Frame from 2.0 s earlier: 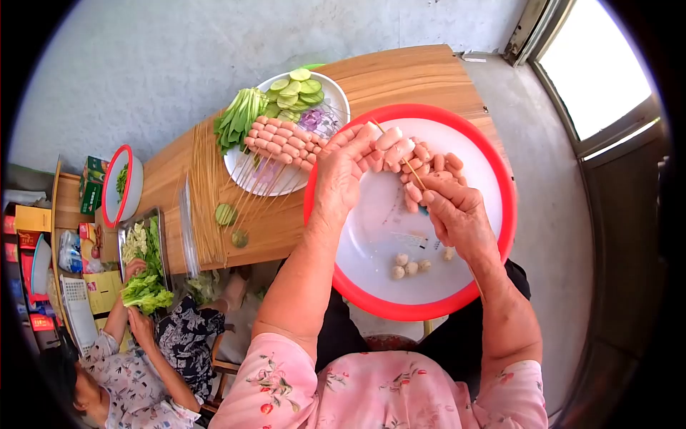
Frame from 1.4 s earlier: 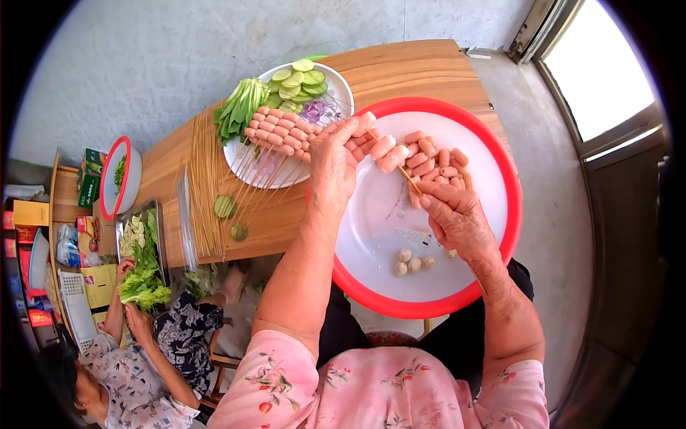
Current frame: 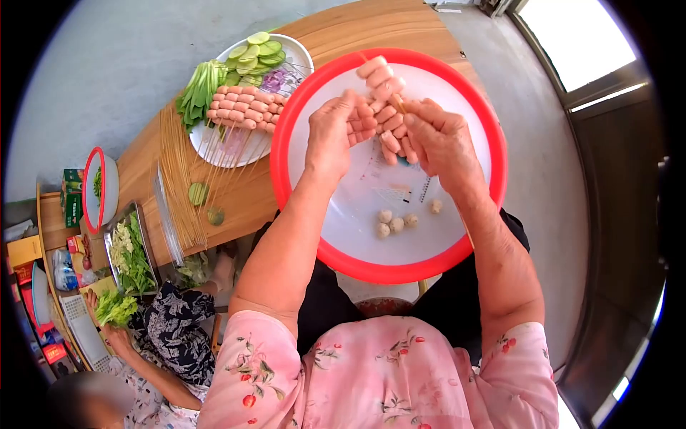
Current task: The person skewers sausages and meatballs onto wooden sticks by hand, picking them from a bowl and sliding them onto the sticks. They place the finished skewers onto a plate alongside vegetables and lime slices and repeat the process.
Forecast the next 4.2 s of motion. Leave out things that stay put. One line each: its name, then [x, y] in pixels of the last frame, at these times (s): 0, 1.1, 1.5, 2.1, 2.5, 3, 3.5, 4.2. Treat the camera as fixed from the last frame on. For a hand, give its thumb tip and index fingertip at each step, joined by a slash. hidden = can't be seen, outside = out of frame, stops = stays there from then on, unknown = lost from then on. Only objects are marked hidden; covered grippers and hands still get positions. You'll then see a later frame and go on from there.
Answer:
wooden skewer with sausages: [388, 90] [367, 117] [363, 125] [363, 126] [363, 123] [365, 107] [453, 72] [260, 96]
small pink sausage: [371, 66] [343, 95] [338, 106] [338, 108] [338, 105] [342, 87] [441, 47] [223, 96]
small pink sausage: hidden [319, 93] [312, 88] [317, 91] [326, 96] [332, 76] [439, 32] [223, 85]
left hand: [357, 97]/[365, 105] [308, 83]/[319, 85] [310, 84]/[309, 80] [305, 84]/[307, 79] [317, 88]/[310, 84] [306, 81]/[329, 90] [433, 185]/[429, 196] [214, 187]/[216, 191]
right hand: [409, 115]/[398, 110] [398, 150]/[386, 145] [391, 157]/[381, 147] [389, 160]/[380, 150] [387, 157]/[381, 148] [386, 151]/[375, 141] [443, 113]/[436, 100] [410, 118]/[407, 100]

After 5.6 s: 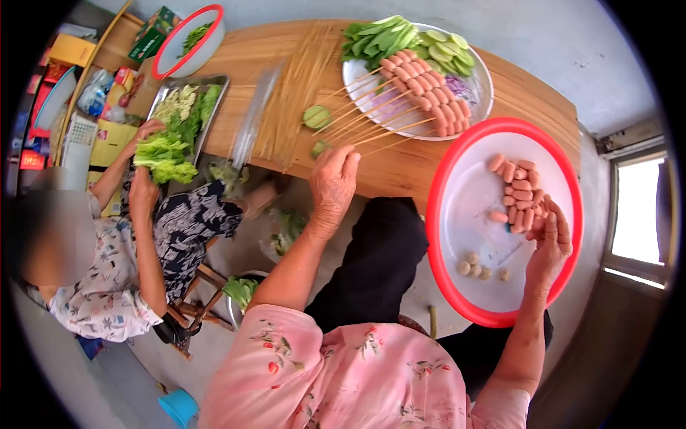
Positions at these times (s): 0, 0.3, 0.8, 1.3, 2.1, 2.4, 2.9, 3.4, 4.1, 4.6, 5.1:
wooden skewer with sausages: hidden hidden hidden [300, 88] [588, 253] [578, 253] [559, 230] [540, 215] [539, 218] [555, 215] [565, 218]
small pink sausage: hidden hidden hidden hidden hidden hidden [539, 155] [535, 150] [541, 167] [557, 201] [567, 203]
left hand: [355, 157]/[350, 148] [286, 155]/[282, 153] [279, 140]/[273, 144] [289, 138]/[287, 145] [511, 231]/[503, 222] [509, 223]/[504, 214] [540, 146]/[541, 154] [537, 144]/[538, 148] [542, 164]/[540, 167] [548, 176]/[542, 178] [510, 185]/[515, 180]
right hand: [554, 213]/[550, 199] [551, 214]/[547, 199] [549, 213]/[546, 201] [550, 218]/[547, 206] [608, 251]/[606, 240] [605, 242]/[598, 226] [562, 223]/[558, 207] [537, 223]/[537, 205] [539, 223]/[536, 209] [556, 217]/[547, 216] [566, 218]/[556, 219]

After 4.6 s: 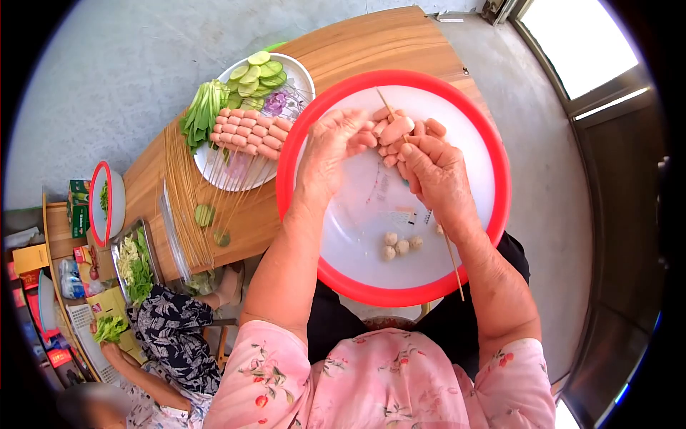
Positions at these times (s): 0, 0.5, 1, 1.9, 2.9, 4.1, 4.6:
wooden skewer with sausages: [407, 145] [420, 137] [406, 142] [390, 157] [394, 136] [379, 140] [366, 145]
small pink sausage: [397, 130] [409, 121] [396, 130] [380, 147] [384, 123] [369, 132] [361, 141]
small pink sausage: hidden hidden [354, 118] [349, 106] [377, 108] [362, 118] [352, 128]
left hand: [366, 115]/[369, 121] [371, 145]/[374, 136] [364, 119]/[360, 113] [335, 100]/[347, 101] [339, 106]/[348, 112] [325, 99]/[332, 101] [312, 97]/[323, 99]
right hand: [406, 147]/[400, 154] [420, 137]/[410, 148] [413, 148]/[403, 161] [392, 162]/[393, 182] [400, 152]/[397, 164] [394, 161]/[400, 180] [385, 169]/[384, 179]

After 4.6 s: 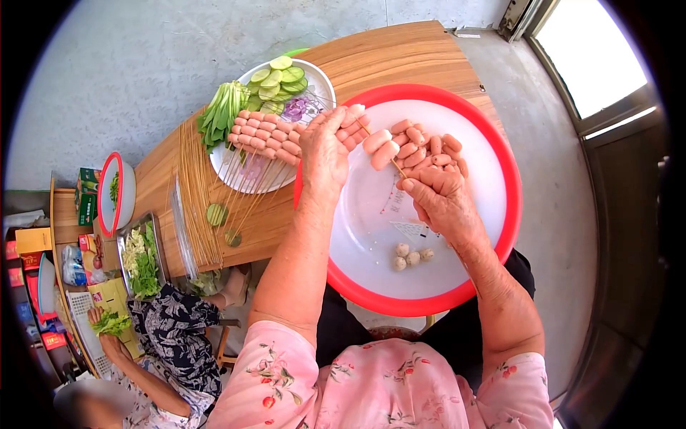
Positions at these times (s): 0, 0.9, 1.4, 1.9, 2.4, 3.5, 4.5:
wooden skewer with sausages: [390, 159] [391, 148] [399, 150] [414, 131] [415, 130] [394, 154] [395, 136]
small pink sausage: [385, 154] [384, 142] [396, 145] [413, 129] [414, 129] [395, 157] [398, 145]
small pink sausage: [377, 142] [378, 128] [389, 132] [409, 115] [408, 115] [386, 143] [392, 128]
small pink sausage: [352, 115] [371, 116] [382, 120] [404, 104] [404, 104] [377, 130] [385, 115]
small pink sausage: hidden hidden hidden hidden hidden [353, 106] [376, 102]
left hand: [339, 107]/[348, 110] [364, 111]/[371, 114] [377, 114]/[387, 119] [377, 156]/[383, 149] [379, 157]/[376, 159] [351, 102]/[358, 103] [360, 99]/[384, 101]
right hand: [406, 184]/[405, 193] [405, 173]/[407, 186] [409, 168]/[409, 176] [422, 148]/[415, 162] [422, 148]/[417, 162] [411, 177]/[411, 184] [411, 167]/[407, 175]

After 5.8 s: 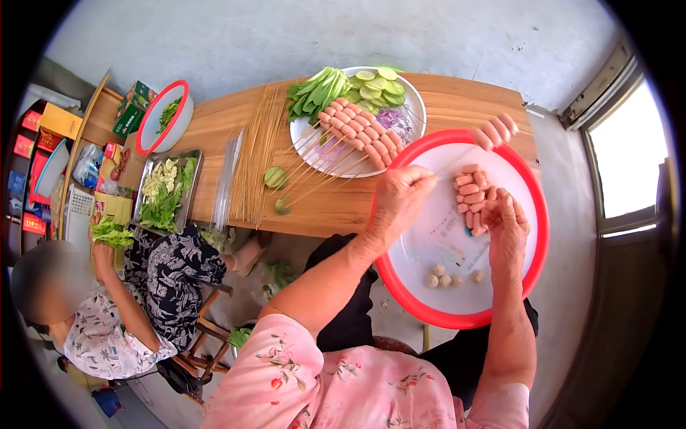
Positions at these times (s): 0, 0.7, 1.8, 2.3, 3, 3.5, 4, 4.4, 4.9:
wooden skewer with sausages: [486, 138] [323, 107] [332, 108] stops
wooden skewer: hidden hidden hidden [250, 176] [284, 169] [504, 229] [526, 236] [523, 244] [515, 251]
left hand: [432, 180]/[432, 180] [290, 142]/[291, 146] [251, 183]/[249, 179] [256, 211]/[253, 214] [280, 231]/[280, 235] [443, 253]/[439, 249] [500, 236]/[506, 232] [467, 232]/[474, 228] [462, 177]/[458, 187]
right hand: [507, 197]/[498, 188] [487, 202]/[477, 200] [482, 207]/[473, 206] [475, 212]/[479, 200] [470, 215]/[462, 215] [539, 205]/[525, 200] [558, 205]/[549, 199] [554, 211]/[543, 204] [530, 210]/[518, 204]

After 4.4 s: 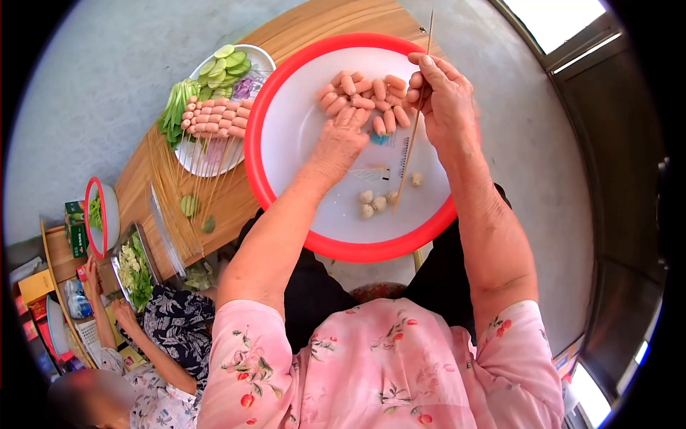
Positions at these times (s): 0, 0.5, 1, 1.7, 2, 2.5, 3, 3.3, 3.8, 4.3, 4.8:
wooden skewer: [416, 116] [404, 130] [371, 126] [350, 128] [351, 129] [370, 133] [382, 132] [382, 124] [358, 134] [358, 132] [358, 128]
small pink sausage: hidden [305, 120] [286, 82] [287, 78] [295, 83] [336, 98] [346, 87] [346, 81] [328, 106] stops
small pink sausage: hidden hidden hidden hidden hidden hidden hidden [311, 100] [290, 79] stops
left hand: [360, 142]/[366, 132] [296, 96]/[310, 106] [283, 78]/[284, 69] [275, 70]/[289, 69] [284, 73]/[295, 71] [323, 77]/[338, 82] [324, 131]/[320, 129] [320, 96]/[316, 107] [290, 76]/[287, 80] stops
right hand: [427, 57]/[411, 59] [389, 74]/[374, 78] [351, 102]/[341, 97] [337, 124]/[326, 110] [336, 123]/[324, 107] [345, 109]/[345, 120] [355, 96]/[359, 119] [359, 93]/[351, 105] [341, 120]/[339, 126] stops

